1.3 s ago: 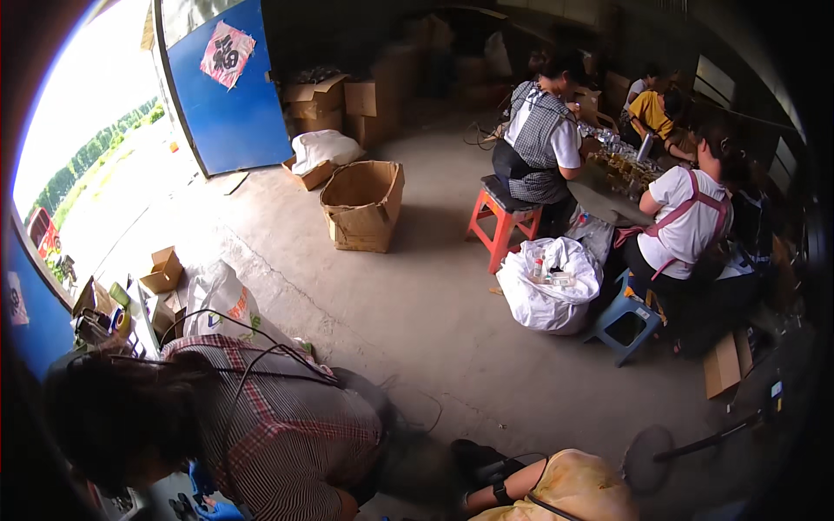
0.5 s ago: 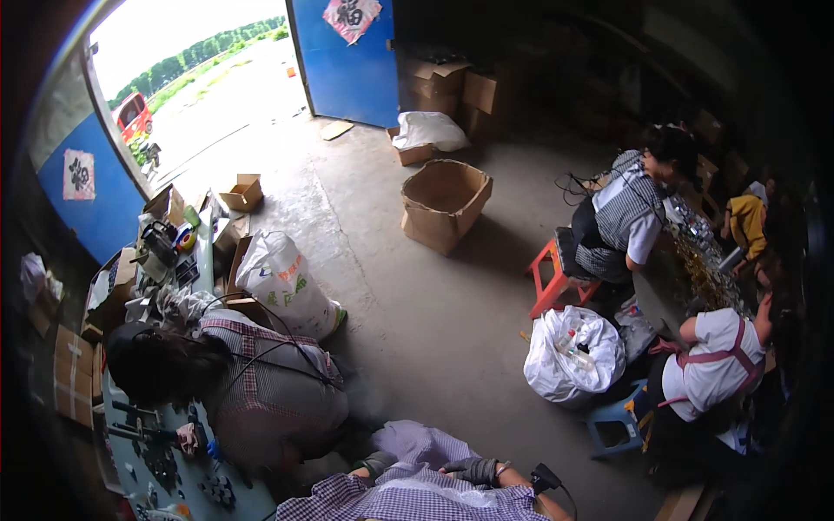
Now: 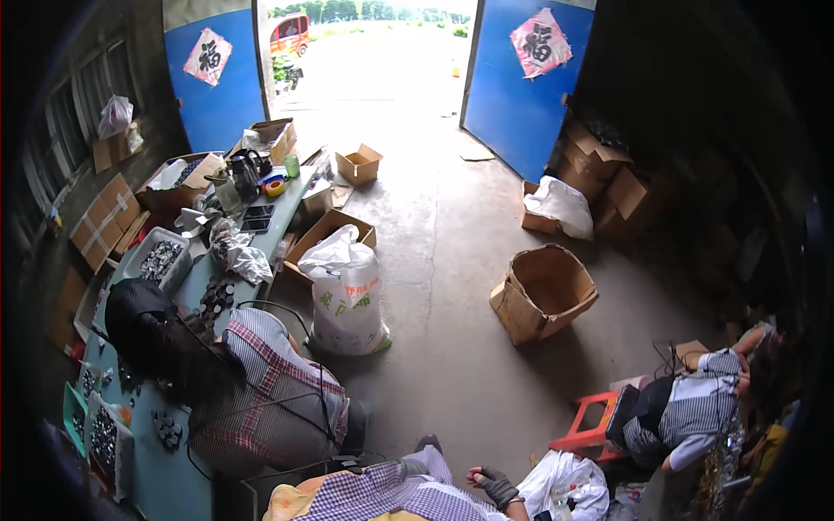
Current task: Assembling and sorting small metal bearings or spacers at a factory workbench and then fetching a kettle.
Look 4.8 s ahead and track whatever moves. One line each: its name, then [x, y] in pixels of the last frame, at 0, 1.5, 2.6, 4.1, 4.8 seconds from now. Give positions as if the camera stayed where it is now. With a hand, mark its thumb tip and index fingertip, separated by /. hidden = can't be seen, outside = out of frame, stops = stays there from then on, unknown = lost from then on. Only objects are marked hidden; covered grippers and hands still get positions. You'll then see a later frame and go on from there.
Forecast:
left hand: [427, 476]/[426, 471] [391, 186]/[389, 189] [383, 104]/[383, 107] [385, 79]/[384, 80] [402, 67]/[401, 69]
right hand: [473, 475]/[468, 471] [445, 158]/[446, 168] [414, 96]/[412, 99] [414, 66]/[412, 66] [420, 65]/[419, 66]

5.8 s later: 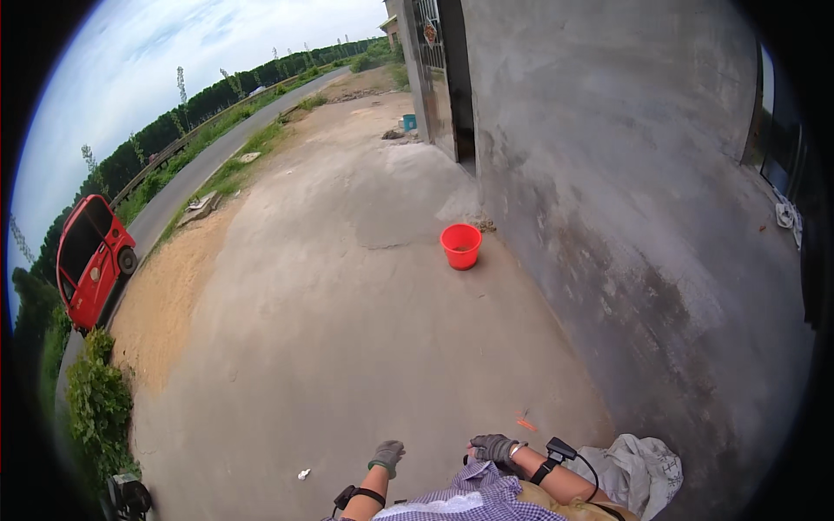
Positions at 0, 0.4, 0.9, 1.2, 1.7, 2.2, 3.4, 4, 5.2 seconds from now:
left hand: [401, 444]/[403, 443] [395, 369]/[394, 372] [355, 294]/[356, 296] [367, 194]/[369, 197] [369, 188]/[369, 192] [386, 144]/[387, 145] [474, 118]/[473, 119] [506, 114]/[505, 115] [574, 130]/[574, 132]
right hand: [468, 455]/[468, 446] [424, 313]/[419, 325] [391, 223]/[389, 231] [388, 189]/[387, 196] [391, 148]/[390, 153] [411, 127]/[411, 131] [478, 93]/[478, 96] [519, 95]/[519, 97] [535, 127]/[532, 130]

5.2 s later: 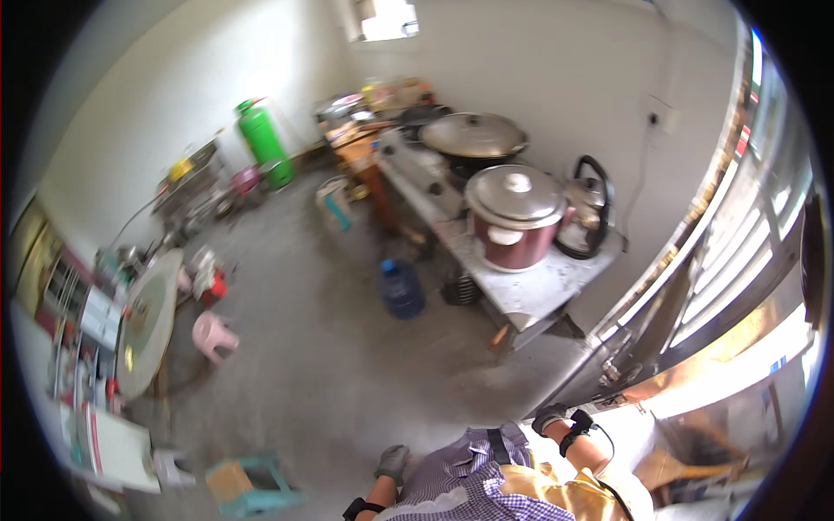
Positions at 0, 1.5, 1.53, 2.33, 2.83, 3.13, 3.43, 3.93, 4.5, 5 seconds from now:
stainless steel kettle with black handle: [582, 211] [578, 219] [580, 219] [581, 210] [591, 231] [567, 271] [540, 329] [464, 413] [456, 510] [552, 517]
left hand: [404, 449]/[405, 447] [589, 157]/[592, 166] [588, 156]/[590, 165] [608, 155]/[607, 159] [615, 166]/[615, 173] [589, 203]/[592, 210] [562, 276]/[565, 291] [462, 424]/[475, 424] outside outside
right hand: [535, 422]/[540, 419] [593, 173]/[592, 180] [591, 172]/[590, 179] [597, 182]/[598, 183] [605, 191]/[606, 192] [580, 216]/[585, 219] [533, 284]/[544, 295] [434, 423]/[460, 414] [432, 519]/[468, 517] outside/[586, 520]

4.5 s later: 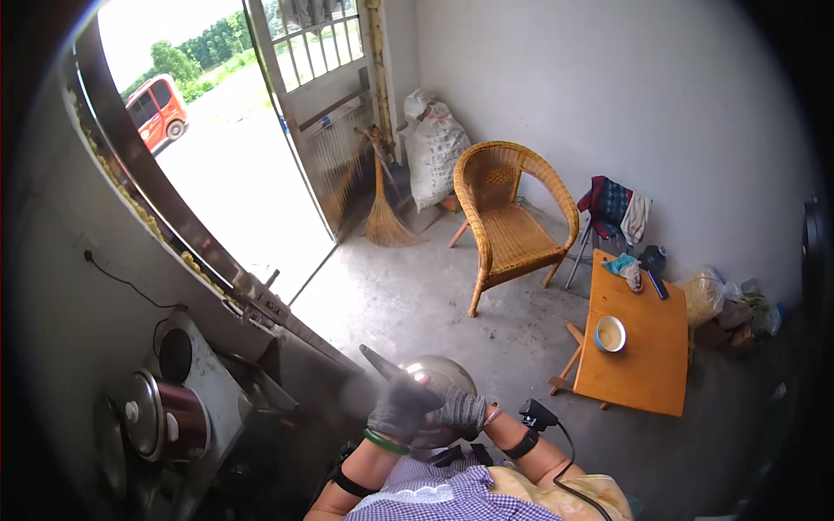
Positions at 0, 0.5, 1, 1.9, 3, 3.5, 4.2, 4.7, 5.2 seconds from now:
stainless steel kettle with black handle: [434, 393] [410, 278] [369, 208] [241, 182] [153, 226] [142, 245] [121, 263] [99, 312] [82, 353]
left hand: [421, 395]/[424, 386] [382, 260]/[385, 264] [344, 200]/[344, 201] [245, 184]/[243, 186] [149, 224]/[153, 220] [126, 282]/[129, 285] [120, 339]/[123, 342] [112, 356]/[113, 359] [93, 398]/[94, 398]
right hand: [424, 417]/[406, 389] [395, 300]/[383, 278] [354, 226]/[345, 221] [241, 176]/[236, 180] [152, 224]/[155, 226] [142, 244]/[143, 244] [118, 273]/[119, 273] [99, 308]/[100, 308] [81, 349]/[82, 348]

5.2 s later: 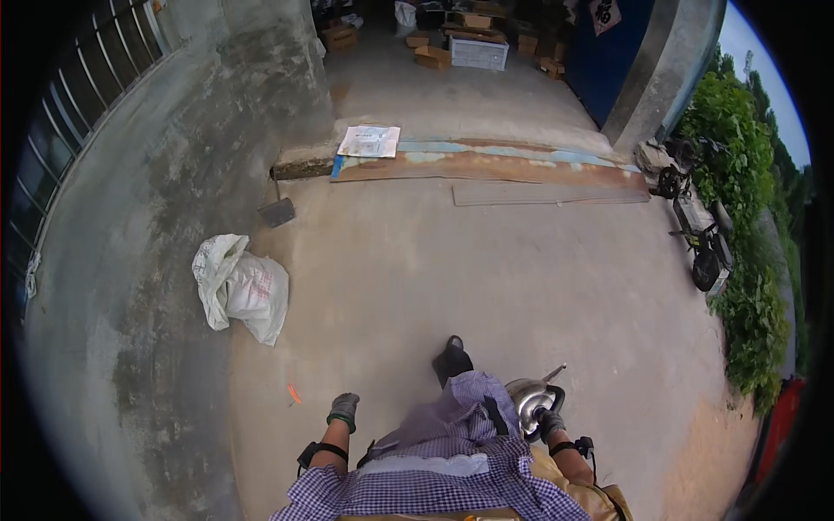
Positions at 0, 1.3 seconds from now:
stainless steel kettle with black handle: [529, 406] [480, 158]
left hand: [356, 400]/[356, 402] [370, 136]/[369, 138]
right hand: [541, 412]/[539, 416] [483, 162]/[483, 163]

